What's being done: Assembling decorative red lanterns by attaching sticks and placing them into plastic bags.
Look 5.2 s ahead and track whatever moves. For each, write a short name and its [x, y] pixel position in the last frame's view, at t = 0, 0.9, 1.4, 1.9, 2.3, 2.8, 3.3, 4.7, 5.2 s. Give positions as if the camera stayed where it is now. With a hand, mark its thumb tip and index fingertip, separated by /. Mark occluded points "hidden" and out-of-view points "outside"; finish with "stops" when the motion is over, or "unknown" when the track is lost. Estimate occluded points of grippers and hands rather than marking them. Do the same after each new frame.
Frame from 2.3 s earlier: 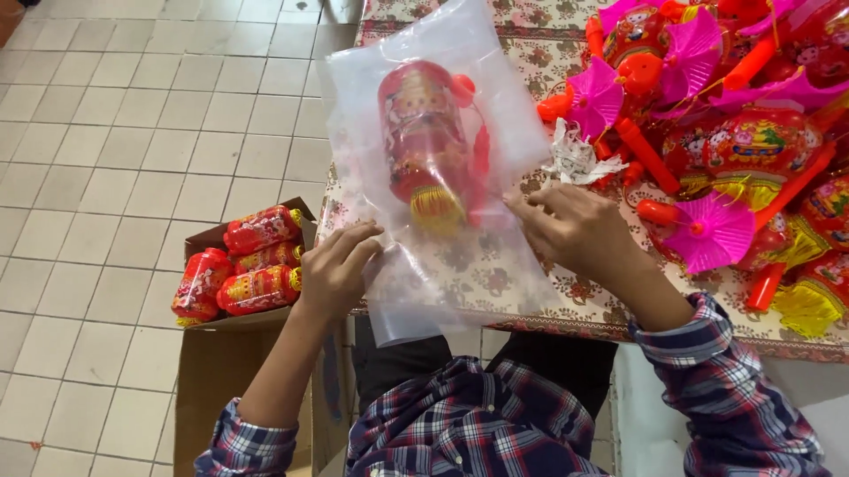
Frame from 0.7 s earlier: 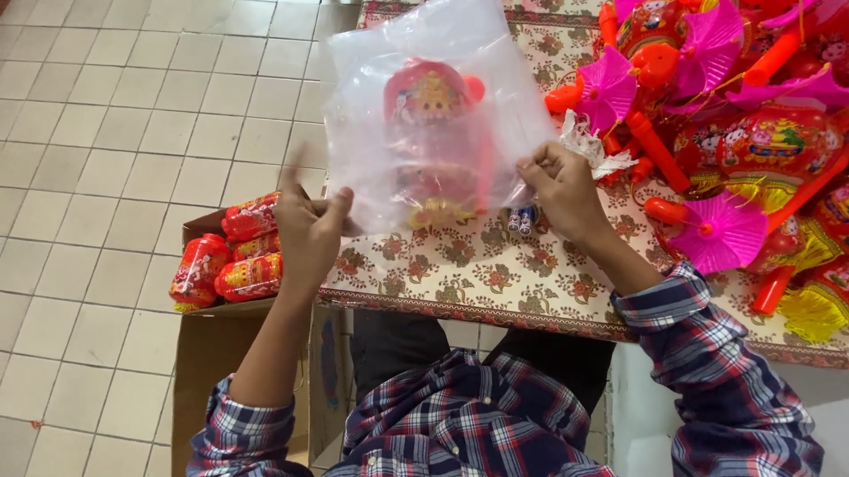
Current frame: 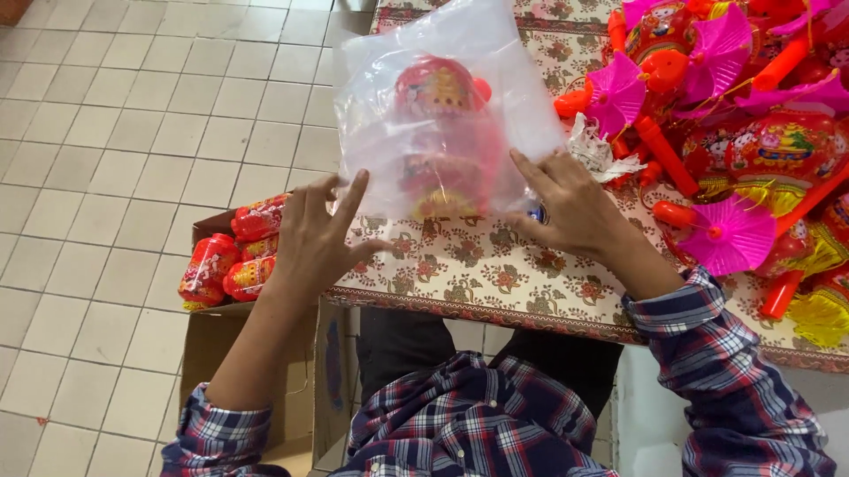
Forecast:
red cylindrical lantern with yellow tassel: [439, 133] [445, 142] [406, 105] [221, 261] [161, 387] [238, 374] [258, 367] [287, 363] [287, 363]
clear plastic bag: [427, 135] [434, 139] [407, 120] [229, 285] [164, 396] [238, 382] [256, 374] [284, 370] [284, 370]
red cylindrical lantern with yellow tassel: [252, 277] [252, 277] [252, 277] [252, 277] [252, 277] [252, 277] [252, 277] [267, 282] [199, 270]
left hand: [394, 242]/[368, 174] [328, 155]/[341, 146] outside outside/[21, 253] [47, 451]/[33, 460] [238, 398]/[185, 409] [278, 386]/[252, 387] [242, 276]/[232, 275] [143, 272]/[151, 266]
right hand: [503, 214]/[512, 154] [546, 126]/[544, 115] unknown

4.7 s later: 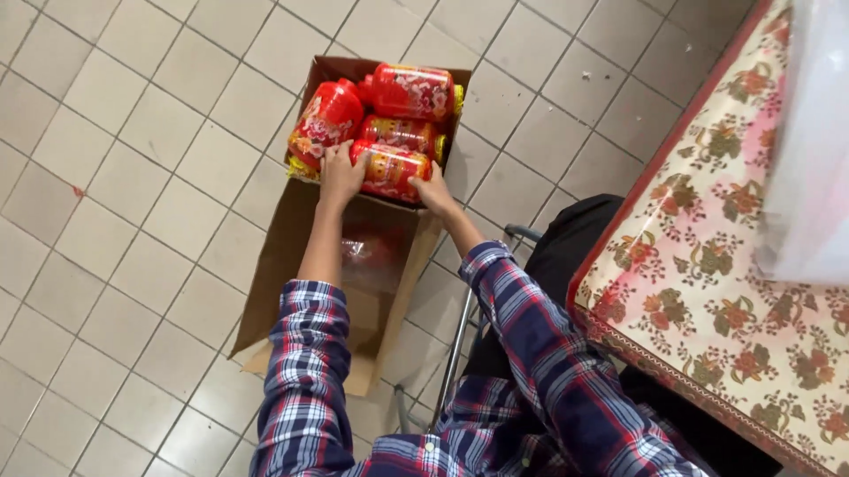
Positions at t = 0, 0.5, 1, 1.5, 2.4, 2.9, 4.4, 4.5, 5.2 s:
red cylindrical lantern with yellow tassel: [391, 171] [386, 153] outside hidden outside outside outside stops
left hand: [370, 152]/[353, 142] [321, 135]/[320, 123] unknown
right hand: [401, 176]/[428, 159] [433, 179]/[467, 150] unknown

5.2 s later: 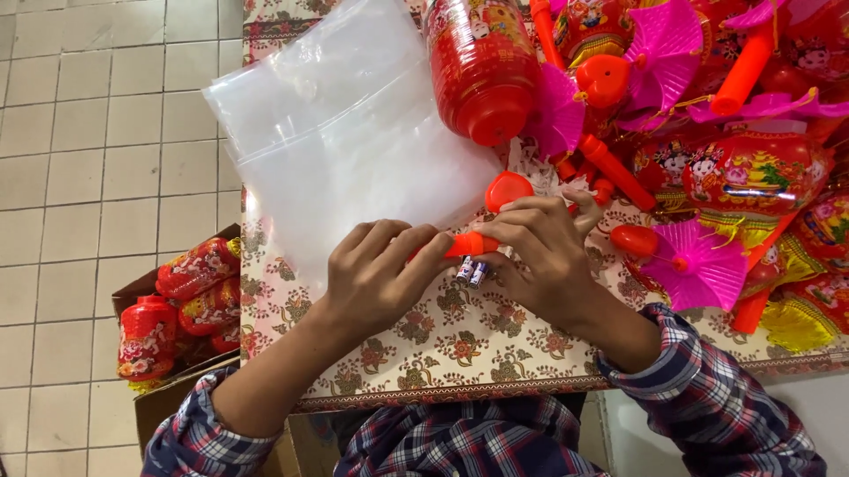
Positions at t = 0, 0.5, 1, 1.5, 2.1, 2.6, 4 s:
orange lantern handle stick: [447, 246] [447, 249] [444, 247] [433, 248] [413, 240] [436, 252] [458, 267]
pair of blue and white batteries: [471, 270] [471, 270] [471, 270] [471, 270] [471, 268] [489, 241] hidden
left hand: [458, 255]/[450, 236] [464, 270]/[449, 242] [463, 270]/[451, 235] [457, 267]/[443, 228] [418, 254]/[429, 231] [450, 263]/[456, 229] [468, 273]/[483, 247]
right hand: [475, 250]/[480, 223] [474, 251]/[480, 225] [476, 251]/[482, 225] [481, 237]/[486, 207] [462, 308]/[461, 270] [495, 253]/[497, 227] [483, 292]/[479, 279]

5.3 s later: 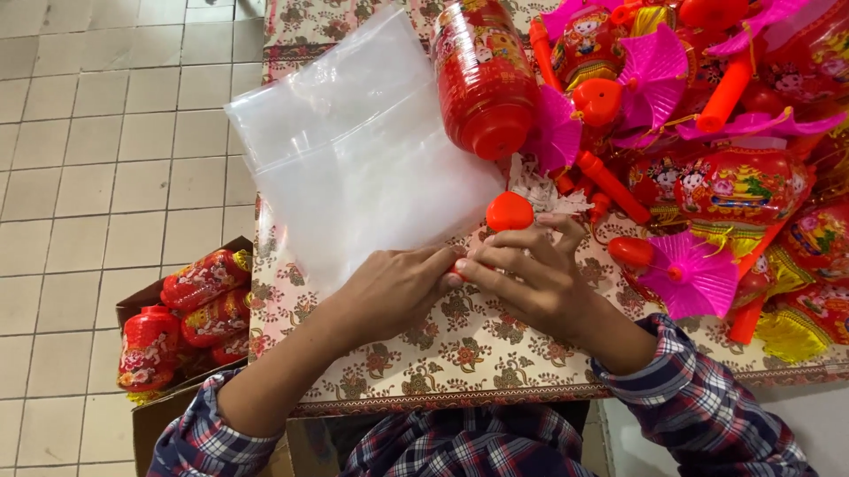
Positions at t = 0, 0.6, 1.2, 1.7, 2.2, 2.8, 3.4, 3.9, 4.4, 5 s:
orange lantern handle stick: [448, 272] [448, 262] [459, 254] stops
left hand: [462, 270]/[457, 269] [454, 275]/[457, 255] [458, 267]/[468, 242] [459, 271]/[457, 242] [456, 260]/[456, 233] [470, 267]/[473, 236] [458, 265]/[468, 237] [457, 260]/[455, 237] [466, 261]/[470, 237] [461, 262]/[470, 235]
right hand: [470, 274]/[461, 265] [465, 274]/[466, 249] [487, 257]/[489, 235] [491, 257]/[493, 246] [486, 254]/[491, 248] [494, 250]/[492, 242] [494, 250]/[493, 235] [486, 253]/[487, 232] [476, 264]/[477, 241] [483, 262]/[484, 239]

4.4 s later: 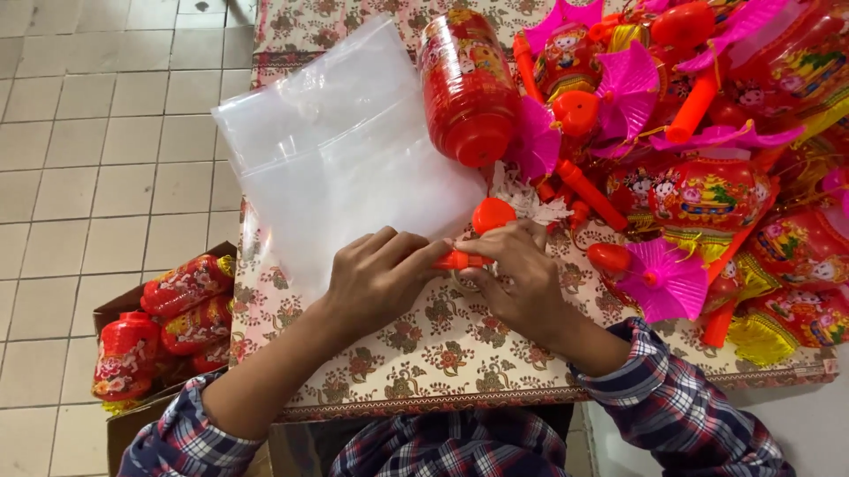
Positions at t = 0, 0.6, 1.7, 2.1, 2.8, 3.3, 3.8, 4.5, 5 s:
orange lantern handle stick: [446, 261] [446, 257] [442, 262] [442, 260] [445, 265] [432, 244] [344, 183] [412, 228] [440, 251]
left hand: [449, 266]/[453, 242] [444, 267]/[453, 241] [450, 274]/[427, 256] [447, 276]/[430, 252] [445, 279]/[434, 265] [432, 256]/[418, 240] [345, 200]/[364, 172] [405, 231]/[419, 244] [446, 264]/[444, 233]
right hand: [459, 269]/[460, 247] [466, 267]/[467, 244] [459, 268]/[470, 249] [462, 262]/[468, 244] [454, 273]/[465, 252] [478, 273]/[478, 221] [482, 253]/[474, 249] [458, 266]/[471, 250] [485, 265]/[495, 272]

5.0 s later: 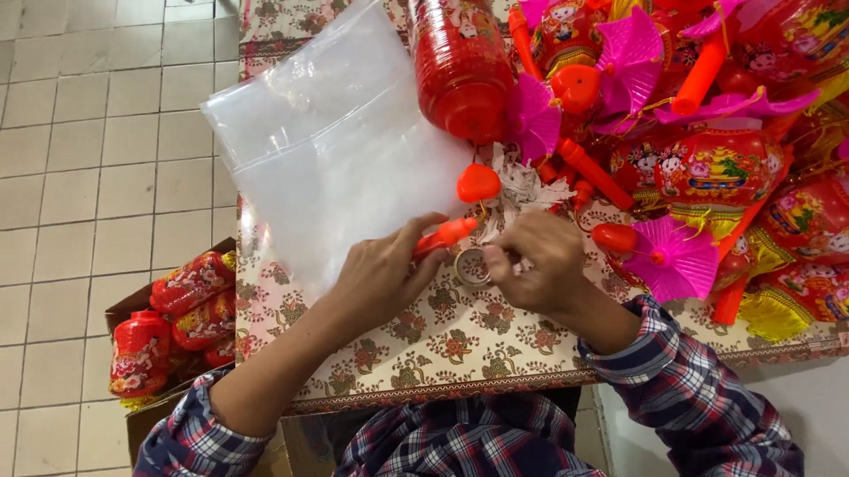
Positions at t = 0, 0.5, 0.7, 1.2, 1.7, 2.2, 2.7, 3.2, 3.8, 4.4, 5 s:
red cylindrical lantern with yellow tassel: [460, 64] [460, 64] [460, 64] [472, 85] [429, 221] [442, 209] [502, 207] [489, 206] [450, 167] [461, 75] [461, 75]
orange lantern handle stick: [439, 238] [449, 249] [451, 249] [441, 286] [319, 306] [335, 275] [375, 223] [364, 205] [256, 258] [450, 258] [452, 263]
left hand: [446, 252]/[443, 220] [451, 261]/[449, 240] [454, 264]/[450, 238] [415, 300]/[442, 278] [365, 333]/[337, 280] [320, 286]/[365, 233] [377, 246]/[384, 212] [361, 223]/[379, 197] [258, 275]/[261, 251] [448, 270]/[447, 246] [453, 264]/[448, 247]
right hand: [486, 251]/[497, 258] [459, 252]/[466, 236] [458, 255]/[465, 237] [529, 354]/[502, 281] [441, 295]/[461, 210] [437, 299]/[462, 195] [509, 283]/[547, 134] [515, 281]/[537, 132] [454, 266]/[470, 148] [475, 274]/[463, 239] [457, 277]/[465, 246]

